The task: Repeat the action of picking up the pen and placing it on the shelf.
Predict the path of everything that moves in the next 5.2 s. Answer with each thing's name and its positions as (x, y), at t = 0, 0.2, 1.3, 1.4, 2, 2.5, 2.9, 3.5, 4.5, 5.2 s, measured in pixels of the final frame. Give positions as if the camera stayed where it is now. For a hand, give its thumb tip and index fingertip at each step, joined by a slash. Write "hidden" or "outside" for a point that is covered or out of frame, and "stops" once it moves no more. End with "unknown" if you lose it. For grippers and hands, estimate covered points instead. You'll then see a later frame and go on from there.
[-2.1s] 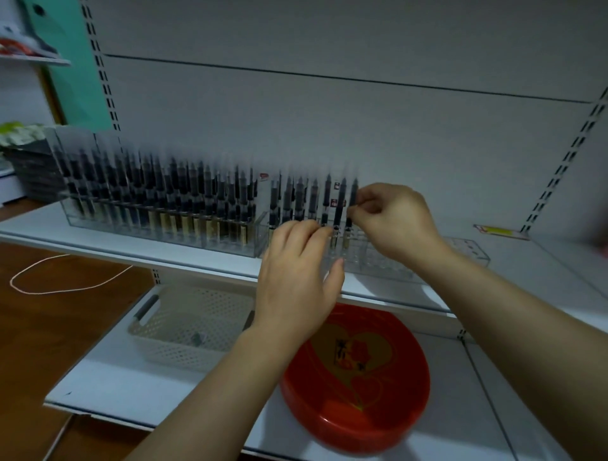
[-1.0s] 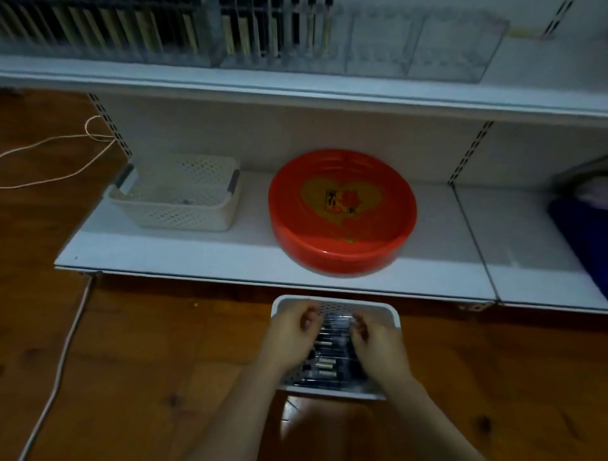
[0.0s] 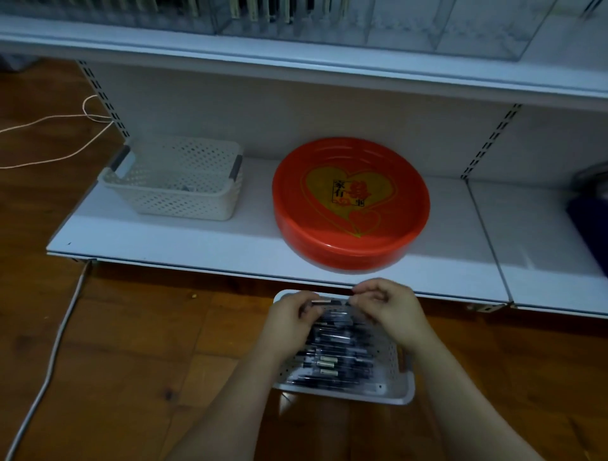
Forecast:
black pen with clear cap: (344, 301) (361, 268) outside outside outside outside outside stops
black pen with clear cap: hidden hidden hidden hidden hidden hidden hidden hidden (341, 318) (377, 224)
left hand: (320, 305)/(322, 300) (329, 286)/(335, 289) (345, 27)/outside (346, 28)/outside (329, 35)/outside (351, 20)/outside (344, 31)/(336, 20) (338, 286)/(336, 282) (323, 320)/(322, 299) (343, 260)/(358, 253)
right hand: (352, 301)/(355, 293) (365, 259)/(377, 242) outside outside outside outside (422, 22)/(420, 6) (352, 304)/(348, 294) (360, 316)/(354, 310) (389, 215)/(405, 191)

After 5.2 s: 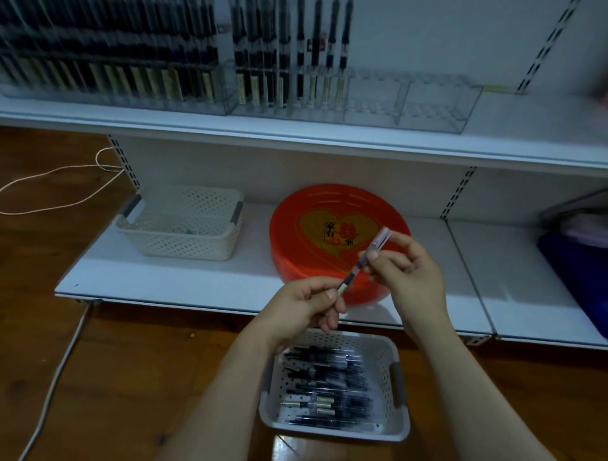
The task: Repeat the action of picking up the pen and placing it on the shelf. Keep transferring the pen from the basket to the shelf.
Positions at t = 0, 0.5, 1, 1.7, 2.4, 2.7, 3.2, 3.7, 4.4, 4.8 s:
black pen with clear cap: (363, 261) (369, 140) (343, 6) (313, 49) (301, 68) stops
black pen with clear cap: hidden hidden hidden hidden hidden hidden hidden (337, 380) (351, 326) (371, 266)
left hand: (334, 294)/(347, 287) (313, 184)/(325, 175) (286, 112)/(270, 72) (275, 113)/(266, 74) (327, 189)/(329, 197) (325, 274)/(325, 270) (318, 367)/(323, 361) (319, 374)/(322, 362) (325, 333)/(329, 336) (333, 289)/(343, 296)
right hand: (371, 254)/(383, 232) (373, 119)/(419, 60) outside (302, 19)/(308, 10) (352, 210)/(355, 195) (349, 287)/(354, 274) (342, 385)/(340, 371) (345, 389)/(346, 380) (352, 326)/(358, 321) (376, 261)/(376, 245)

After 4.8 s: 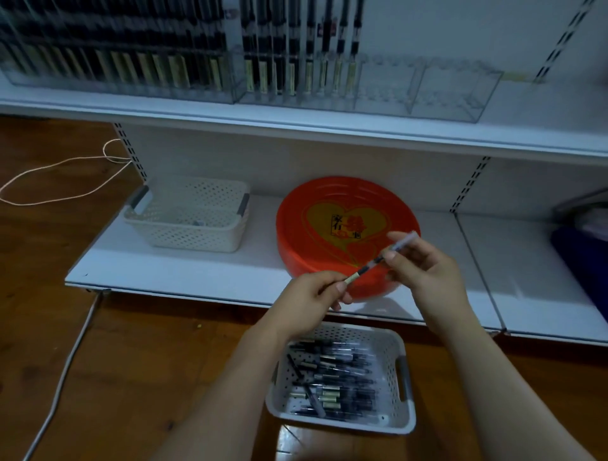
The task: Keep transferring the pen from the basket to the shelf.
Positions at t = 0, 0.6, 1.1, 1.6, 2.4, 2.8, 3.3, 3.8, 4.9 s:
black pen with clear cap: (378, 259) (399, 113) outside (343, 11) (322, 52) stops
black pen with clear cap: hidden hidden hidden hidden hidden hidden hidden (341, 364) (377, 226)
left hand: (340, 282)/(351, 289) (361, 154)/(366, 163) (302, 97)/(299, 66) (298, 97)/(297, 60) (323, 101)/(317, 91) (336, 211)/(334, 209) (336, 340)/(338, 336) (321, 363)/(328, 347) (360, 267)/(367, 254)
right hand: (385, 254)/(385, 238) (413, 74)/(454, 13) outside outside (363, 71)/(374, 36) (356, 252)/(360, 234) (351, 354)/(345, 342) (360, 378)/(355, 367) (383, 217)/(400, 180)

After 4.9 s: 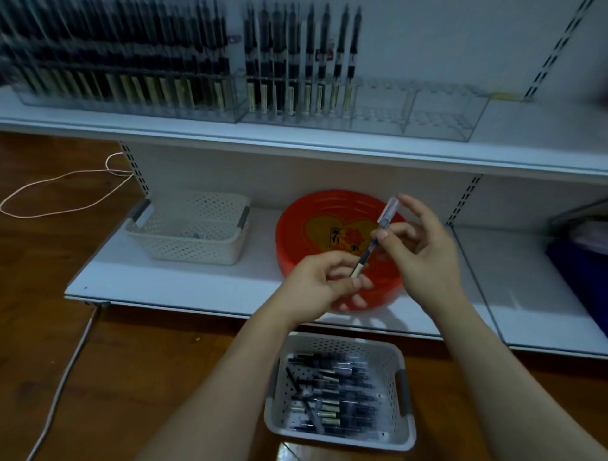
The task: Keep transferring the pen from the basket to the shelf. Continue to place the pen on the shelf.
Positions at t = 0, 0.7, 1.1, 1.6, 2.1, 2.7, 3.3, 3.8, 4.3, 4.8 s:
black pen with clear cap: (374, 240) (412, 61) (367, 21) (346, 60) (337, 79) stops
black pen with clear cap: (304, 399) (304, 399) (304, 399) (304, 399) (304, 399) (304, 399) (316, 408) (321, 390) (337, 328) (367, 259)
left hand: (358, 280)/(365, 267) (339, 119)/(340, 105) (324, 115)/(312, 74) (315, 116)/(307, 75) (325, 111)/(323, 110) (323, 332)/(327, 327) (305, 368)/(313, 359) (306, 372)/(314, 357) (329, 352)/(330, 357) (349, 293)/(355, 297)
right hand: (380, 231)/(396, 196) (437, 25)/outside outside (346, 34)/outside (379, 82)/(394, 41) (336, 347)/(332, 330) (315, 414)/(326, 416) (339, 405)/(339, 403) (369, 303)/(364, 293) (389, 240)/(388, 221)

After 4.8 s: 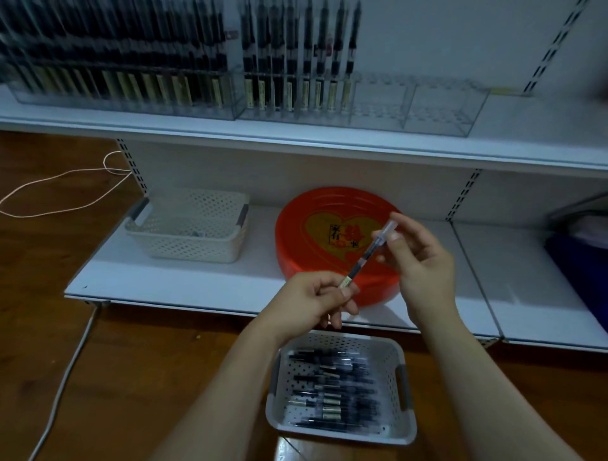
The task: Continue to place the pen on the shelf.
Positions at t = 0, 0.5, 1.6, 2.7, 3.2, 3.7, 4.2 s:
black pen with clear cap: (368, 255) (365, 168) (360, 36) (349, 73) stops
left hand: (349, 290)/(355, 293) (352, 216)/(359, 209) (320, 115)/(315, 72) (340, 227)/(339, 221) (337, 355)/(339, 340) (325, 396)/(332, 378) (330, 362)/(333, 370)
right hand: (389, 236)/(388, 217) (369, 157)/(390, 94) (364, 7)/outside (382, 217)/(389, 197) (356, 362)/(350, 345) (359, 402)/(353, 394) (353, 368)/(350, 362)

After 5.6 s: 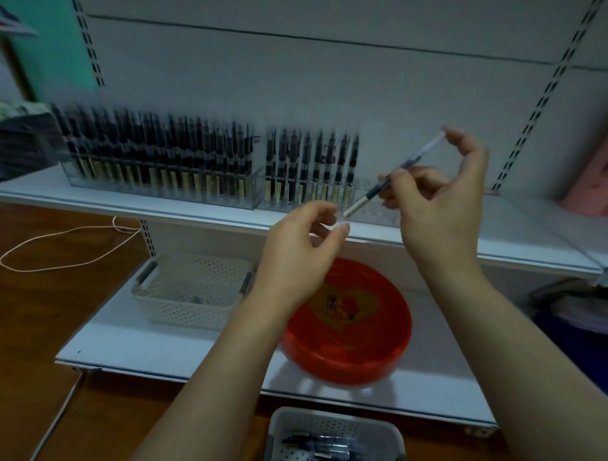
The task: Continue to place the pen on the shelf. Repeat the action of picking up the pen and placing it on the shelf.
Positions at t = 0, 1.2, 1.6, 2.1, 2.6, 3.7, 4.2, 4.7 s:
black pen with clear cap: (394, 175) (322, 159) (314, 176) stops
black pen with clear cap: hidden hidden hidden hidden (338, 458) (348, 422) (375, 347) (384, 280)
left hand: (344, 225)/(338, 208) (300, 210)/(292, 180) (315, 201)/(306, 179) (335, 309)/(333, 307) (329, 460)/(329, 440) (324, 431)/(329, 440) (349, 375)/(350, 368) (353, 311)/(357, 299)
right hand: (397, 172)/(437, 134) (321, 152)/(317, 113) (340, 173)/(349, 137) (354, 342)/(357, 322) (349, 459)/(342, 436) (354, 428)/(355, 419) (382, 337)/(398, 315) (392, 273)/(420, 246)

